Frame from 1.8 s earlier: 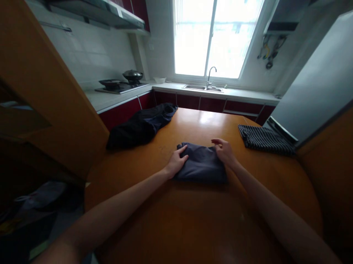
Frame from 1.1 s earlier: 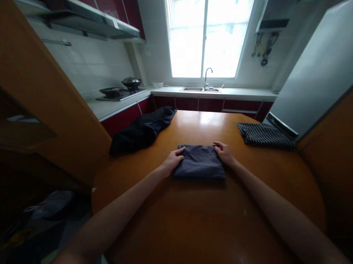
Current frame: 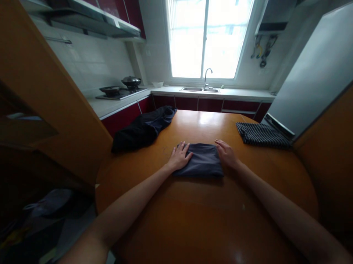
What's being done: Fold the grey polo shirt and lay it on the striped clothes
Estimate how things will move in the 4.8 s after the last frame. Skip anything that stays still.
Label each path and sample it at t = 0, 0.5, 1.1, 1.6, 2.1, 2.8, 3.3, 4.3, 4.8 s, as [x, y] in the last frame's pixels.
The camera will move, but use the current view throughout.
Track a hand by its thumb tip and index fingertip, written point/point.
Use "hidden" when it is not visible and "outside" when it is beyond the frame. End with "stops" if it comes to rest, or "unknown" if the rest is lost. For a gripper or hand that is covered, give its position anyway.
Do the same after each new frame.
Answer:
grey polo shirt: [200, 159] [197, 160] [200, 160] [198, 160] [199, 159] [198, 160] [199, 159] [190, 163] [187, 158]
left hand: [192, 153]/[189, 144] [194, 154]/[190, 144] [188, 148]/[181, 141] [210, 181]/[214, 163] [214, 188]/[222, 173] [183, 149]/[179, 143] [217, 182]/[225, 171] [165, 175]/[177, 171] [165, 158]/[164, 151]
right hand: [217, 147]/[213, 143] [220, 173]/[205, 156] [224, 169]/[218, 158] [208, 151]/[206, 145] [221, 142]/[219, 139] [214, 149]/[211, 144] [212, 145]/[209, 145] [211, 214]/[202, 210] [202, 151]/[204, 151]

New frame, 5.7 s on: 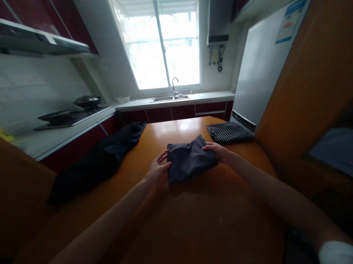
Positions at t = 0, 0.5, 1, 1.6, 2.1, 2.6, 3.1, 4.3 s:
grey polo shirt: [191, 158] [233, 127] [230, 129] [225, 131] [229, 133] stops
black polo shirt: [97, 163] [97, 163] [97, 163] [97, 163] [97, 163] [97, 163] [97, 162] [116, 172]
left hand: [174, 162]/[170, 150] [216, 128]/[213, 120] [215, 131]/[214, 124] [230, 143]/[229, 137] [188, 148]/[188, 141] [116, 161]/[109, 155] [93, 166]/[98, 163] [170, 176]/[176, 176]
right hand: [202, 150]/[201, 148] [242, 119]/[239, 119] unknown

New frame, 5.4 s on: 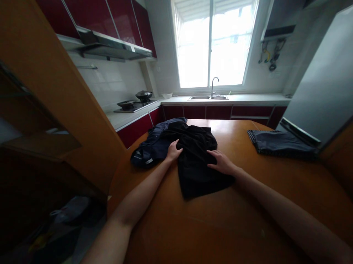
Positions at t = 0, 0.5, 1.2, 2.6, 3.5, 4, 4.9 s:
black polo shirt: [197, 159] [204, 183] [217, 200] [222, 199] [215, 135] [215, 131] [213, 148]
left hand: [181, 148]/[180, 139] [196, 158]/[200, 158] [190, 149]/[190, 142] [177, 140]/[176, 139] [197, 94]/[197, 93] [191, 139]/[195, 138] [177, 166]/[174, 165]
right hand: [210, 162]/[206, 152] [209, 168]/[203, 169] [213, 155]/[212, 154] [221, 154]/[220, 150] [238, 90]/[236, 92] [238, 141]/[227, 140] [243, 163]/[238, 164]

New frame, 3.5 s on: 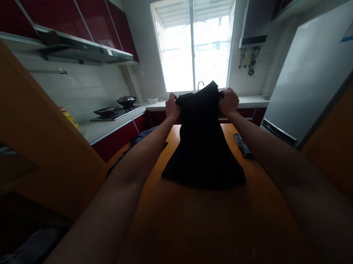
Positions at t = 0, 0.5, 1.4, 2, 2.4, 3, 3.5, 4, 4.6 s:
black polo shirt: [202, 143] [201, 139] [201, 158] [203, 159] [202, 160] [202, 159] [201, 159] [200, 166] [201, 170]
left hand: [179, 102]/[179, 101] [177, 150]/[181, 149] [161, 183]/[158, 182] [183, 171]/[184, 161] [162, 159]/[161, 150] [154, 147]/[152, 147] [166, 153]/[166, 149] [153, 170]/[153, 166] [173, 172]/[168, 163]
right hand: [220, 97]/[218, 99] [224, 149]/[214, 148] [231, 172]/[226, 174] [238, 162]/[240, 161] [246, 169]/[247, 168] [255, 169]/[255, 170] [245, 166]/[248, 164] [259, 175]/[252, 170] [221, 169]/[219, 160]

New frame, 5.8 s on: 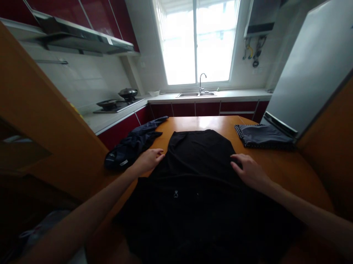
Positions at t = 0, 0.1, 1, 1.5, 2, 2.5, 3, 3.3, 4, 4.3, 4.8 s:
left hand: [165, 156]/[165, 153] [167, 143]/[168, 142] [175, 136]/[174, 134] [169, 128]/[167, 127] [171, 116]/[169, 119] [171, 127]/[168, 126] [180, 129]/[179, 124] [192, 138]/[191, 134] [171, 129]/[170, 129] [170, 128]/[170, 127] [187, 131]/[186, 126]
right hand: [231, 164]/[227, 158] [228, 145]/[226, 143] [213, 134]/[211, 132] [224, 133]/[225, 131] [224, 110]/[227, 111] [221, 121]/[224, 122] [212, 122]/[214, 119] [201, 140]/[202, 135] [220, 126]/[221, 126] [221, 125]/[221, 124] [208, 126]/[210, 123]

